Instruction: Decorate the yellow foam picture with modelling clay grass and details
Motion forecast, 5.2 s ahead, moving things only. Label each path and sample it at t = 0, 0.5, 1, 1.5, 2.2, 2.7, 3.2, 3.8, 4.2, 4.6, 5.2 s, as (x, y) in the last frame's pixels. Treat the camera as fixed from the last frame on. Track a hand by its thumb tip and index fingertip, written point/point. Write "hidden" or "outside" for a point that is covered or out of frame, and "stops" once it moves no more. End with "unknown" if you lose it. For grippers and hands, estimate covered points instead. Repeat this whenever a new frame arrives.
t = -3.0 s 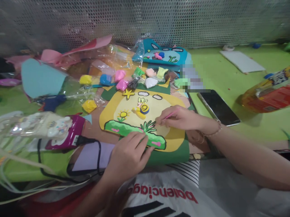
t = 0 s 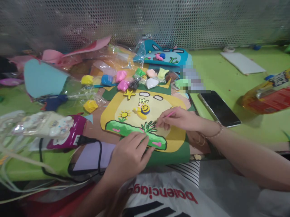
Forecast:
right hand: (159, 121)/(158, 127) (155, 118)/(156, 126) (155, 118)/(156, 126) (154, 118)/(156, 125) (159, 117)/(158, 123) stops

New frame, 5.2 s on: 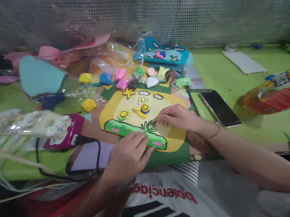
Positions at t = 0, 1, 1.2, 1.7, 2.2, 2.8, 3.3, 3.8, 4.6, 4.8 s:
pink clay sculpting tool: (167, 112) (167, 112) (167, 113) (167, 111) (166, 111) (167, 112) (161, 117) (161, 118) (176, 102) (181, 98)
left hand: (150, 147)/(149, 140) (150, 147)/(149, 140) (150, 147)/(149, 141) (150, 147)/(149, 140) (150, 146)/(150, 141) (150, 147)/(149, 141) (148, 143)/(147, 133) (149, 143)/(146, 134) (154, 155)/(150, 137) (155, 164)/(151, 138)
right hand: (158, 118)/(157, 124) (158, 117)/(157, 123) (158, 118)/(158, 125) (158, 118)/(158, 125) (157, 117)/(157, 124) (157, 116)/(157, 123) (153, 121)/(150, 127) (152, 123)/(150, 127) (167, 103)/(164, 109) (170, 99)/(168, 106)

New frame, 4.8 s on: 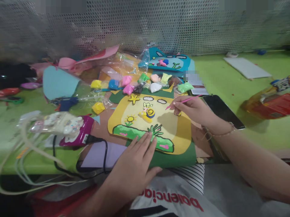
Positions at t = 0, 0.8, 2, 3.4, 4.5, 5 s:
bag of golden yellow clay: (98, 108) (98, 108) (98, 108) hidden (154, 116) (153, 116)
yellow foam picture: (149, 124) (159, 124) stops
left hand: (158, 164)/(154, 139) (151, 152)/(145, 135) (139, 120)/(135, 107) (111, 95)/(114, 96) (157, 103)/(156, 107) (156, 105)/(155, 108)
right hand: (172, 103)/(170, 109) (173, 103)/(170, 108) (178, 97)/(175, 104) (189, 105)/(178, 101) (160, 106)/(157, 107) (160, 107)/(158, 108)

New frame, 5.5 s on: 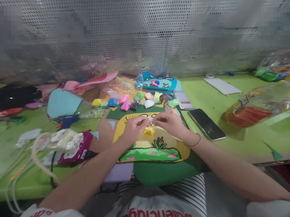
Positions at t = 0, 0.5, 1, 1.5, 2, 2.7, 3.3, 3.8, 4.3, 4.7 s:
bag of golden yellow clay: (149, 130) (149, 130) (149, 131) (149, 131) (150, 132) (151, 137) (142, 128) (113, 126) (109, 125) (109, 125)
bag of white clay: (149, 104) (149, 104) (149, 104) (149, 104) (149, 104) (149, 104) (149, 104) (149, 104) (148, 120) (148, 126)
left hand: (149, 120)/(150, 123) (149, 120)/(149, 123) (149, 120)/(150, 125) (149, 120)/(149, 123) (149, 121)/(150, 127) (149, 125)/(146, 134) (140, 112)/(139, 121) (109, 111)/(112, 109) (141, 112)/(143, 109) (145, 118)/(145, 121)
right hand: (154, 122)/(152, 124) (154, 123)/(152, 124) (155, 123)/(153, 125) (154, 123)/(152, 125) (155, 122)/(154, 126) (154, 127)/(156, 132) (151, 119)/(155, 124) (152, 102)/(156, 98) (153, 111)/(152, 108) (152, 119)/(152, 121)

